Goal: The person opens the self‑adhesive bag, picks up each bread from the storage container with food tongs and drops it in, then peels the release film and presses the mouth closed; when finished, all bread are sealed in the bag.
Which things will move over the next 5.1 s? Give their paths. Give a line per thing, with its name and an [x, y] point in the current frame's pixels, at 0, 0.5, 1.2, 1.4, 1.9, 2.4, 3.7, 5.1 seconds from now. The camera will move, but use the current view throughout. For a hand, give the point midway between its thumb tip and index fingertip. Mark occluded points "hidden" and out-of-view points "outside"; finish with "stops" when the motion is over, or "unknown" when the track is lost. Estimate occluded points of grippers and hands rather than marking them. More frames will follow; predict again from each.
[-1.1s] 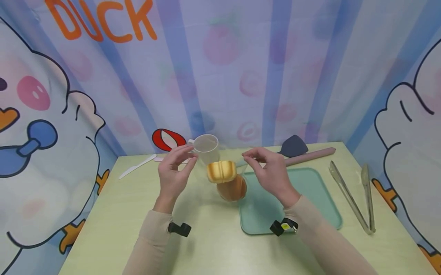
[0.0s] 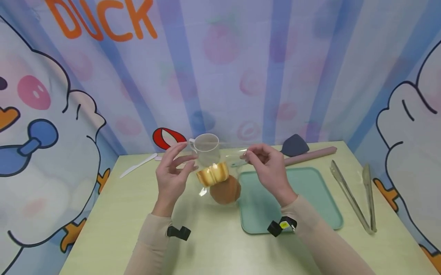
clear plastic bag with two bread rolls: [220, 178] [214, 189] [217, 194] [220, 195] [224, 199] [225, 199] [227, 199] [228, 192]
left hand: [192, 152] [189, 160] [190, 160] [200, 160] [233, 162] [235, 159] [232, 157] [210, 152]
right hand: [244, 151] [237, 158] [233, 160] [233, 160] [234, 160] [232, 160] [231, 159] [235, 156]

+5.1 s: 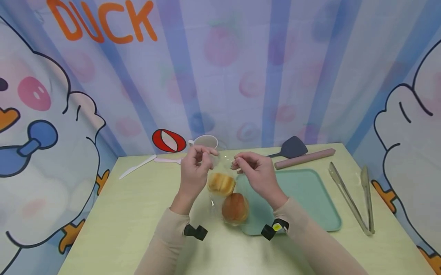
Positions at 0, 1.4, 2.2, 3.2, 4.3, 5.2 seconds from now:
thin clear release film strip: [222, 157] [210, 159] [198, 158] [179, 160] hidden [178, 215]
left hand: [209, 153] [198, 159] [178, 158] [161, 156] [125, 156] [175, 163]

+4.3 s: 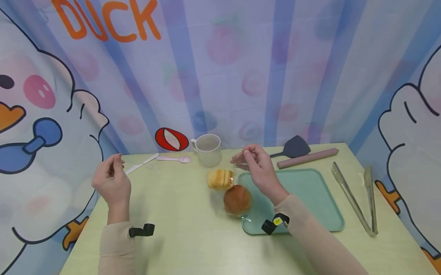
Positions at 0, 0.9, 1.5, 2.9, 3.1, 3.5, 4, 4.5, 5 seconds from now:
clear plastic bag with two bread rolls: [229, 188] [228, 188] [226, 188] [218, 186] stops
left hand: [129, 154] [178, 162] [195, 162] [190, 159] [202, 160] [202, 161] [198, 161] [197, 162] [197, 166]
right hand: [241, 151] [237, 151] [245, 148] [234, 159] [234, 158] [235, 157] [237, 155] stops

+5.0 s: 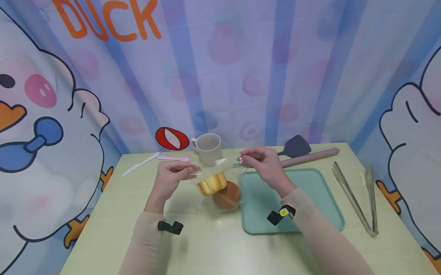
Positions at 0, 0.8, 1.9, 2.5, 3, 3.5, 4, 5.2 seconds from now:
clear plastic bag with two bread rolls: [218, 187] [218, 190] [217, 189] [218, 185] [220, 189] [221, 193] [215, 193] [214, 199]
left hand: [197, 165] [192, 164] [192, 168] [197, 165] [207, 160] [213, 166] [198, 160] [197, 163]
right hand: [239, 155] [241, 159] [240, 164] [237, 160] [218, 161] [215, 168] [231, 166] [235, 165]

